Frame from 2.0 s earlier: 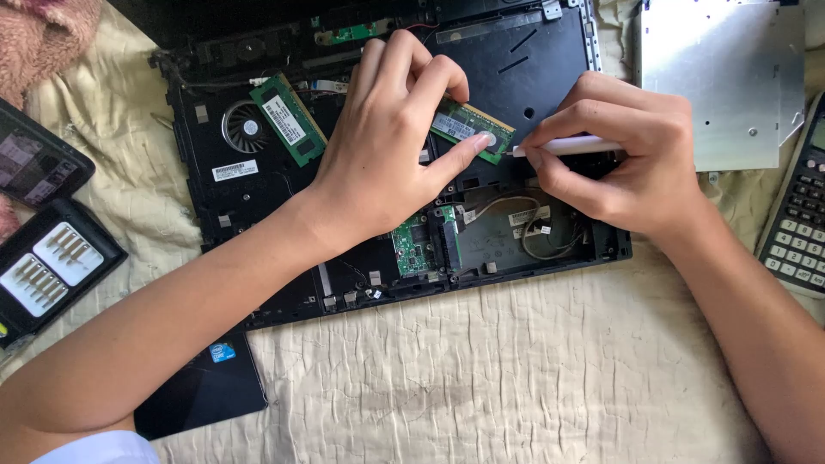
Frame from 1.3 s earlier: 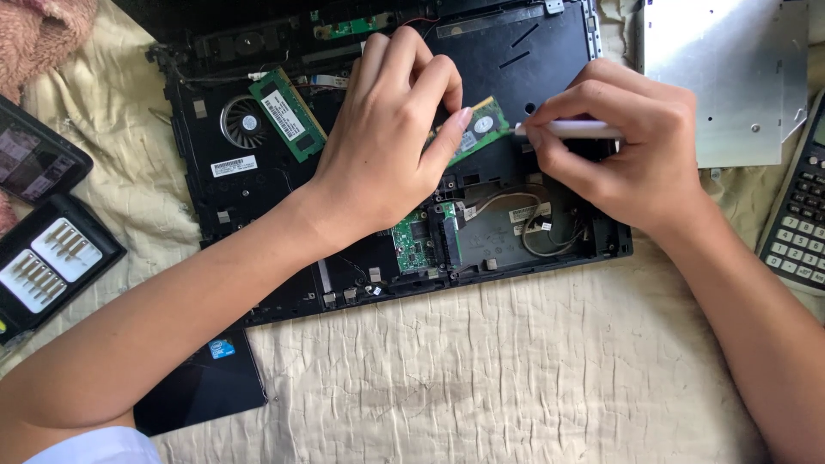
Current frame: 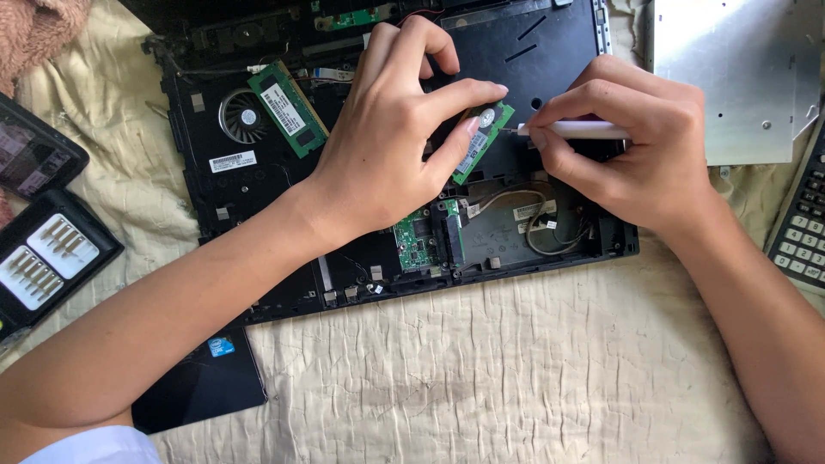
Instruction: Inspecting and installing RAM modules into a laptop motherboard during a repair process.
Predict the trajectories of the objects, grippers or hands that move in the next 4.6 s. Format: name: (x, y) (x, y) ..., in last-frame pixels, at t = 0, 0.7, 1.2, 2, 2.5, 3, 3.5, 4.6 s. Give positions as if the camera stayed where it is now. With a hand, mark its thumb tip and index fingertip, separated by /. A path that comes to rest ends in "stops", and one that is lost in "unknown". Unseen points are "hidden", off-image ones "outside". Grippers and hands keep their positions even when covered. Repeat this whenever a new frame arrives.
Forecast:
white precision screwdriver: (574, 130) (568, 137) (565, 140) (563, 142) (567, 142) (564, 150) (565, 149) (577, 145)
left hand: (479, 115)/(497, 91) (483, 116)/(475, 86) (485, 114)/(495, 89) (486, 114)/(489, 84) (487, 112)/(483, 83) (484, 114)/(465, 90) (485, 114)/(467, 89) (484, 110)/(456, 72)
right hand: (539, 121)/(534, 125) (526, 132)/(527, 131) (523, 134)/(514, 125) (526, 135)/(513, 134) (525, 136)/(520, 132) (522, 144)/(517, 146) (524, 145)/(521, 146) (537, 134)/(534, 139)

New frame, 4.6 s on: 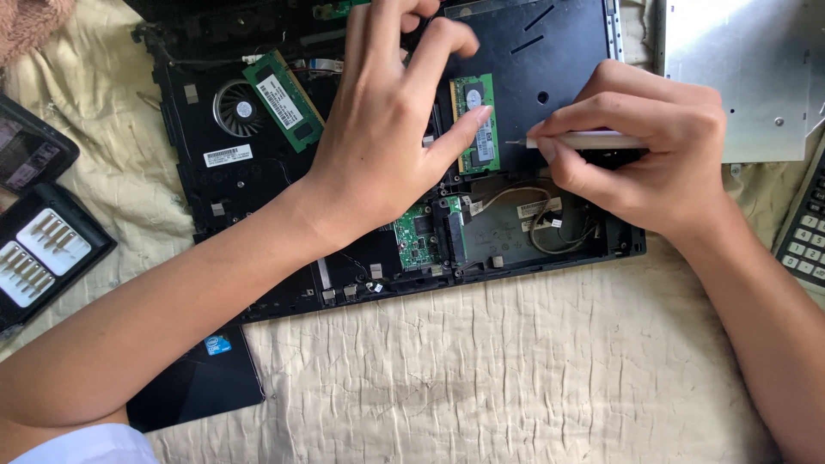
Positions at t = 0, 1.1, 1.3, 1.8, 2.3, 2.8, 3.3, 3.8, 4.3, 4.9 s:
white precision screwdriver: (583, 140) (577, 144) (589, 135) (578, 140) (581, 145) (584, 146) (591, 145) (593, 146) (595, 147) (589, 108)
left hand: (486, 103)/(458, 64) (485, 108)/(464, 82) (493, 113)/(445, 100) stops
right hand: (541, 130)/(538, 134) (531, 142)/(531, 142) (534, 122)/(547, 123) (530, 129)/(543, 134) (533, 128)/(547, 138) (535, 129)/(549, 136) (538, 126)/(553, 139) (543, 124)/(557, 144) (542, 125)/(561, 145) (555, 90)/(585, 106)

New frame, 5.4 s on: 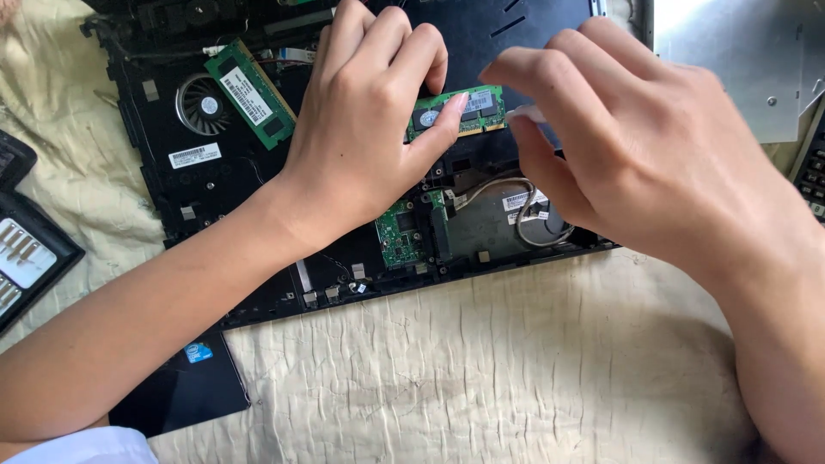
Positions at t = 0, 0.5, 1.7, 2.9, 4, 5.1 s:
green RAM module: (458, 115) (457, 109) (457, 107) (472, 110) (497, 92) (489, 92)
white precision screwdriver: (531, 113) (568, 97) (577, 88) (558, 59) (589, 118) (560, 133)
left hand: (459, 95)/(422, 88) (457, 95)/(420, 86) (463, 91)/(416, 92) (464, 76)/(426, 94) (479, 127)/(516, 85) (485, 140)/(484, 6)
right hand: (523, 102)/(512, 76) (518, 88)/(521, 58) (546, 68)/(560, 82) (525, 35)/(538, 56) (548, 99)/(557, 103) (525, 108)/(536, 127)

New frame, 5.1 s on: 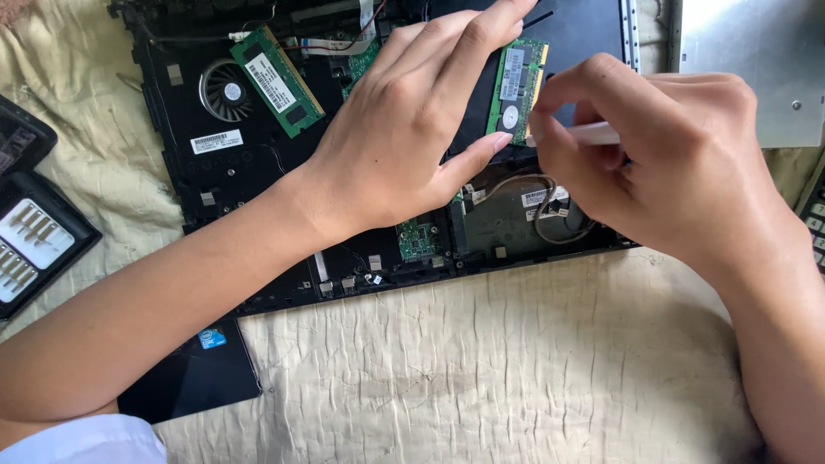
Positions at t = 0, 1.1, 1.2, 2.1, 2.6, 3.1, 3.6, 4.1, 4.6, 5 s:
green RAM module: (517, 90) (518, 93) (519, 92) (529, 99) (518, 65) stops
white precision screwdriver: (588, 134) (571, 149) (570, 147) (596, 138) (597, 130) (590, 132) (587, 131) (588, 128) (589, 123) (591, 120)
left hand: (508, 139)/(521, 4) (508, 132)/(526, 64) (508, 135)/(523, 65) (504, 125)/(542, 112) (491, 99)/(524, 65) (489, 100)/(523, 69) (488, 100)/(523, 65) (488, 104)/(514, 43) stops
right hand: (553, 108)/(564, 127) (550, 138)/(541, 117) (551, 141)/(550, 121) (547, 130)/(565, 127) (571, 116)/(550, 107) (570, 121)/(541, 120) (562, 119)/(539, 119) (566, 118)/(546, 112) (570, 111)/(542, 112) (579, 109)/(546, 108)

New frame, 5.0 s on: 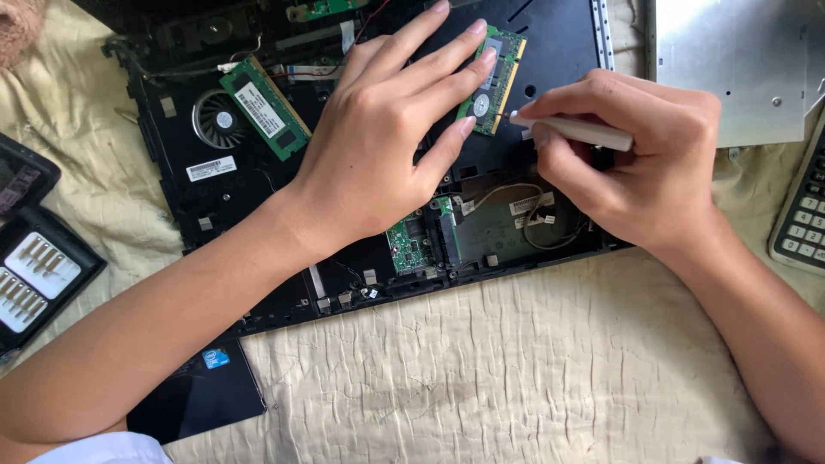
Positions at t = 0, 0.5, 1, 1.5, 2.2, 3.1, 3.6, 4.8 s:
white precision screwdriver: (569, 129) (568, 129) (569, 125) (570, 124) (570, 121) (573, 117) (573, 113) (574, 110)
right hand: (556, 119)/(525, 120) (551, 118)/(524, 120) (548, 116)/(527, 116) (550, 112)/(530, 114) (552, 109)/(529, 109) (554, 105)/(534, 104) (549, 100)/(534, 100) (551, 95)/(536, 96)

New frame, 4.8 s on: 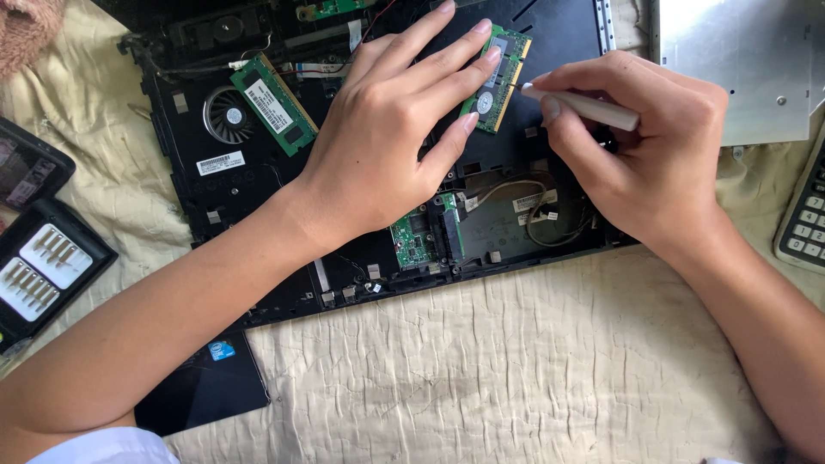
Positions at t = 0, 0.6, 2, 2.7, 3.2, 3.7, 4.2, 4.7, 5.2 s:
green RAM module: (496, 79) (496, 79) (495, 79) (494, 79) (496, 78) (495, 78) (497, 82) (516, 4) (330, 104)
white precision screwdriver: (577, 106) (578, 102) (585, 94) (582, 91) (585, 90) (585, 84) (606, 76) (649, 65) (627, 63)
left hand: (474, 114)/(497, 58) (472, 113)/(497, 59) (494, 135)/(495, 58) (489, 128)/(497, 60) (483, 124)/(496, 58) (481, 123)/(497, 57) (505, 137)/(502, 58) outside/(461, 23) (260, 72)/(253, 144)
right hand: (555, 91)/(540, 92) (556, 87)/(540, 89) (554, 81)/(544, 80) (556, 78)/(544, 77) (554, 78)/(547, 74) (554, 73)/(548, 72) (572, 59)/(568, 63) (622, 51)/(609, 60) (601, 50)/(586, 56)

